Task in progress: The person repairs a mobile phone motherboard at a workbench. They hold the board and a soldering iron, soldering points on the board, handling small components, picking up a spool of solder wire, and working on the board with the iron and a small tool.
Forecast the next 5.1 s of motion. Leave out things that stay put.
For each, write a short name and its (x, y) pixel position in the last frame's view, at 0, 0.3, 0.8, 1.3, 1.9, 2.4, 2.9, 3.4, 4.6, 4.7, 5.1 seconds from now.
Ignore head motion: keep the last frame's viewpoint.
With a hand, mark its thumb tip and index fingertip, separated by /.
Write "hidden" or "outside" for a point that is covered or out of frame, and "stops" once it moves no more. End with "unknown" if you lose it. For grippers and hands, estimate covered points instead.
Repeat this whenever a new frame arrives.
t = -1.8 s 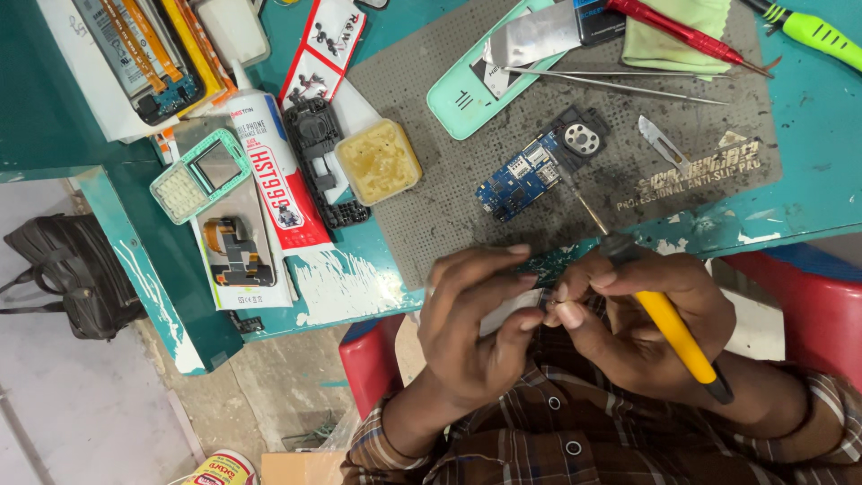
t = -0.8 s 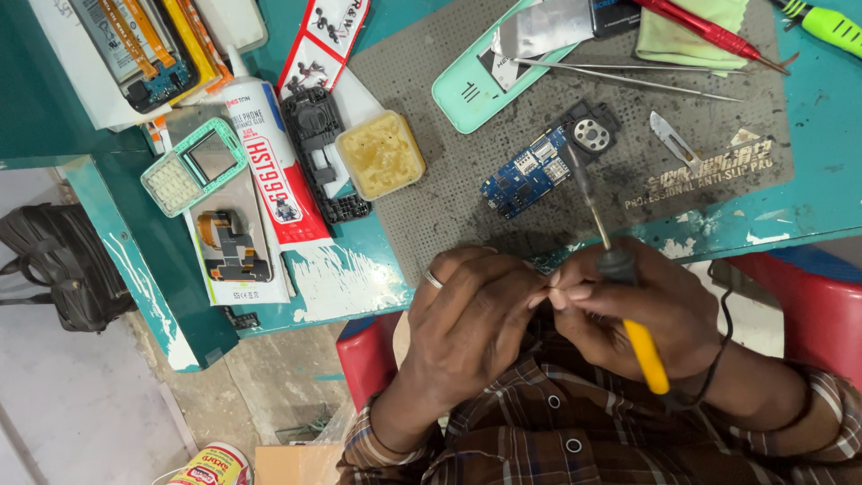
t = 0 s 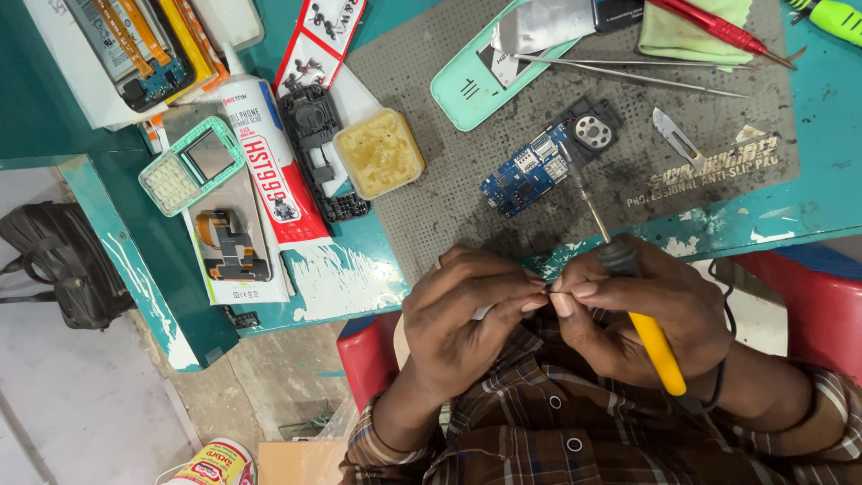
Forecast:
yellow-handled soldering iron: (620, 261) (615, 262) (607, 245) (631, 237) (630, 241) (624, 242) (620, 236) (629, 240) (650, 278) (651, 278) (645, 282)
left hand: (545, 301)/(527, 284) (541, 295)/(529, 282) (534, 296)/(529, 284) (530, 292)/(521, 279) (537, 295)/(528, 280) (539, 295)/(530, 281) (540, 300)/(528, 285) (551, 304)/(536, 290) (545, 296)/(530, 282) (547, 300)/(532, 285) (550, 303)/(536, 285)
right hand: (560, 303)/(581, 282) (555, 305)/(569, 283) (561, 297)/(583, 250) (564, 302)/(611, 248) (562, 305)/(609, 256) (561, 306)/(606, 258) (569, 304)/(611, 251) (571, 302)/(614, 258) (570, 305)/(603, 290) (570, 309)/(604, 297) (566, 310)/(598, 305)

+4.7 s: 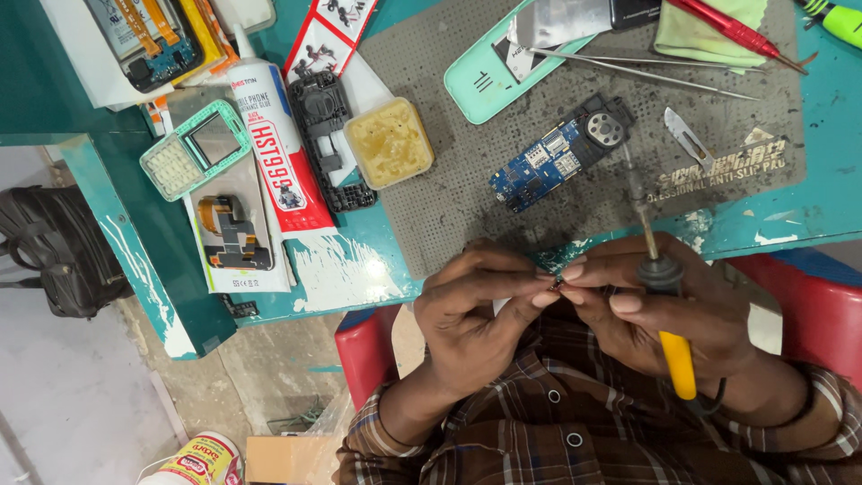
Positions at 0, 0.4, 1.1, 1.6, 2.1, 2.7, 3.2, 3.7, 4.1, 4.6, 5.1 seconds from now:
yellow-handled soldering iron: (660, 273) (654, 278) (673, 255) (665, 263) (635, 255) (650, 239) (634, 243) (626, 242) (632, 251) (634, 247) (633, 228)
tiny black phone component: (558, 283) (560, 286) (571, 286) (569, 285) (571, 284) (563, 283) (566, 287) (565, 287) (563, 271) stops
left hand: (554, 294)/(540, 279) (557, 298)/(543, 279) (555, 291)/(554, 279) (557, 288)/(555, 275) (557, 288)/(556, 277) (557, 294)/(549, 279) (562, 290)/(547, 283) (562, 295)/(547, 275) (555, 281)/(551, 264) (553, 274)/(547, 260) (551, 271)/(543, 258)
right hand: (576, 304)/(613, 292) (572, 305)/(607, 300) (590, 302)/(641, 279) (581, 308)/(623, 285) (587, 291)/(593, 288) (585, 295)/(623, 258) (577, 295)/(604, 275) (576, 296)/(599, 275) (580, 281)/(593, 276) (574, 279)/(587, 268) (571, 276)/(603, 252)

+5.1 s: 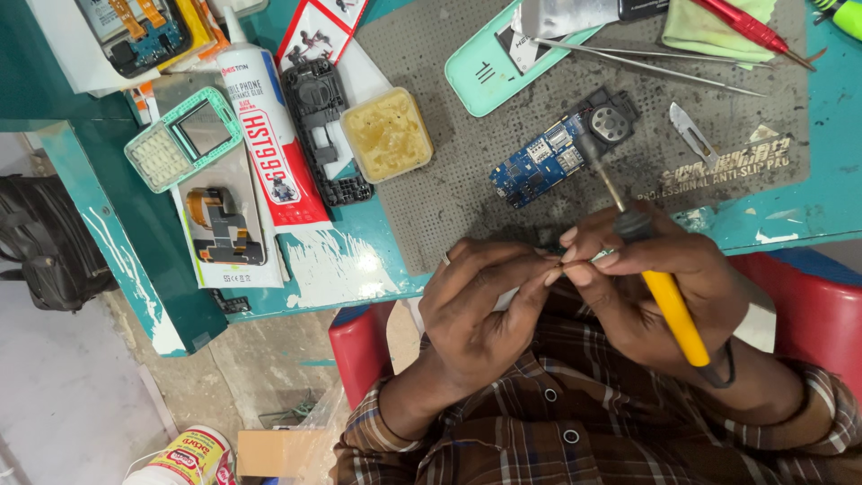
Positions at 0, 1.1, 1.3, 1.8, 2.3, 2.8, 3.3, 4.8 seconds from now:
yellow-handled soldering iron: (636, 229) (666, 236) (649, 257) (636, 260) (651, 254) (637, 245) (645, 221) (627, 216)
right hand: (571, 276)/(606, 253) (585, 267)/(606, 265) (582, 272)/(599, 282) (573, 265)/(594, 283) (579, 271)/(603, 278) (573, 276)/(600, 276) (586, 279)/(635, 237) (597, 273)/(627, 227)

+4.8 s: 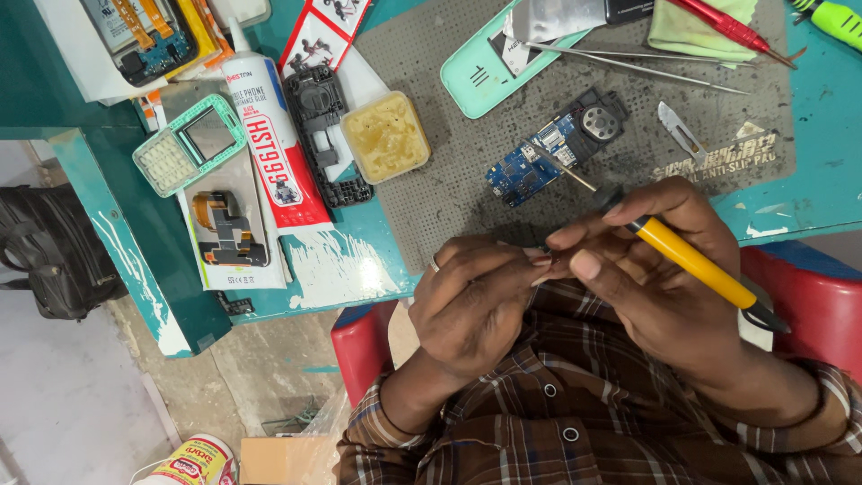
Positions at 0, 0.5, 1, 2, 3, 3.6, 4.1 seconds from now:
yellow-handled soldering iron: (617, 209) (606, 217) (616, 196) (613, 213) (720, 200) (714, 201) (743, 209)
tiny black phone component: (550, 257) (553, 265) (551, 265) (556, 261) (406, 120) (407, 123) hidden
left hand: (532, 268)/(537, 261) (540, 273)/(543, 268) (537, 272)/(539, 264) (543, 275)/(545, 263) (387, 141)/(397, 115) (387, 139)/(396, 114) (408, 183)/(396, 173)
right hand: (589, 264)/(617, 219) (575, 271)/(611, 229) (589, 269)/(619, 222) (580, 266)/(616, 227) (629, 245)/(671, 209) (631, 243)/(669, 209) (708, 257)/(724, 195)

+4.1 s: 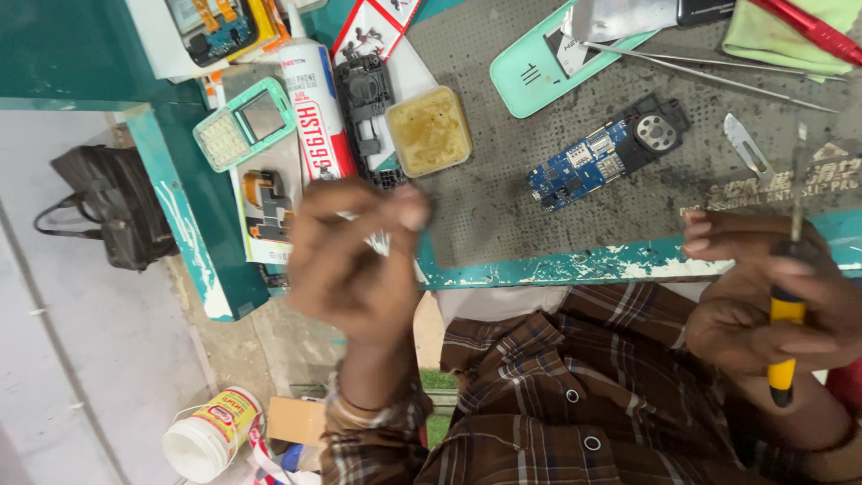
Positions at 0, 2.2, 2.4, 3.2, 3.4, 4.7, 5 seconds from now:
yellow-handled soldering iron: (793, 256) outside outside (759, 261) (774, 265) (604, 312) (609, 314)
yellow solder wire spool: hidden (337, 1) (438, 223) (470, 246) (468, 245) (473, 238) (474, 238)
left hand: (428, 195)/(414, 187) (333, 38)/outside (437, 255)/(370, 202) (469, 252)/(426, 196) (471, 255)/(443, 210) (447, 238)/(445, 196) (450, 236)/(445, 193)
right hand: (745, 302)/(773, 239) outside outside (804, 273)/(760, 279) (813, 291)/(773, 294) (602, 336)/(610, 303) (616, 348)/(609, 308)

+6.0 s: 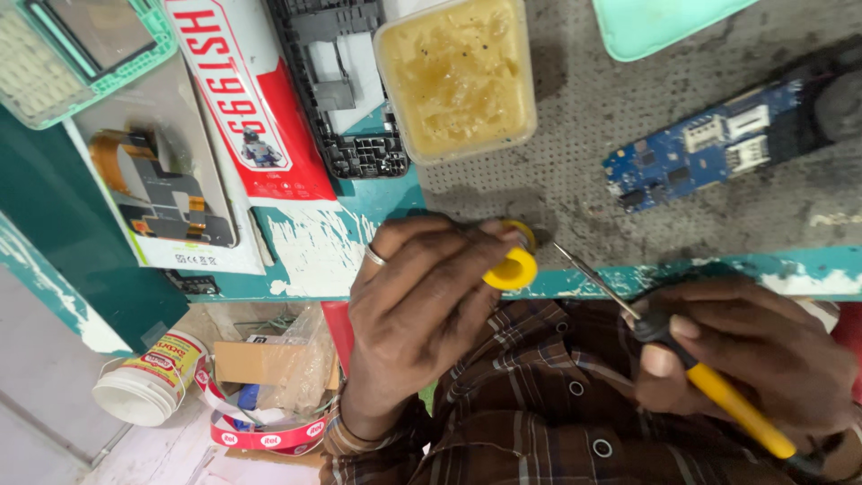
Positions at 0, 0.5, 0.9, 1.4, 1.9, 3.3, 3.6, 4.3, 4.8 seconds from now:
yellow-handled soldering iron: (656, 330) (841, 322) outside outside outside outside outside (768, 336) (716, 311)
tiny black phone component: hidden hidden hidden hidden hidden (624, 188) (628, 192) (650, 167) (645, 169)
yellow solder wire spool: (510, 259) (426, 201) stops
left hand: (494, 274)/(497, 240) (520, 282)/(484, 297) (575, 264)/(606, 251) (601, 240)/(631, 209) (601, 236)/(629, 207) (590, 248)/(610, 194) (599, 238)/(613, 197) (631, 191)/(592, 169) (621, 201)/(589, 167)
right hand: (645, 361)/(658, 315) outside/(858, 343) outside outside/(849, 320) outside/(857, 321) outside outside (762, 324)/(779, 285) (684, 353)/(735, 319)

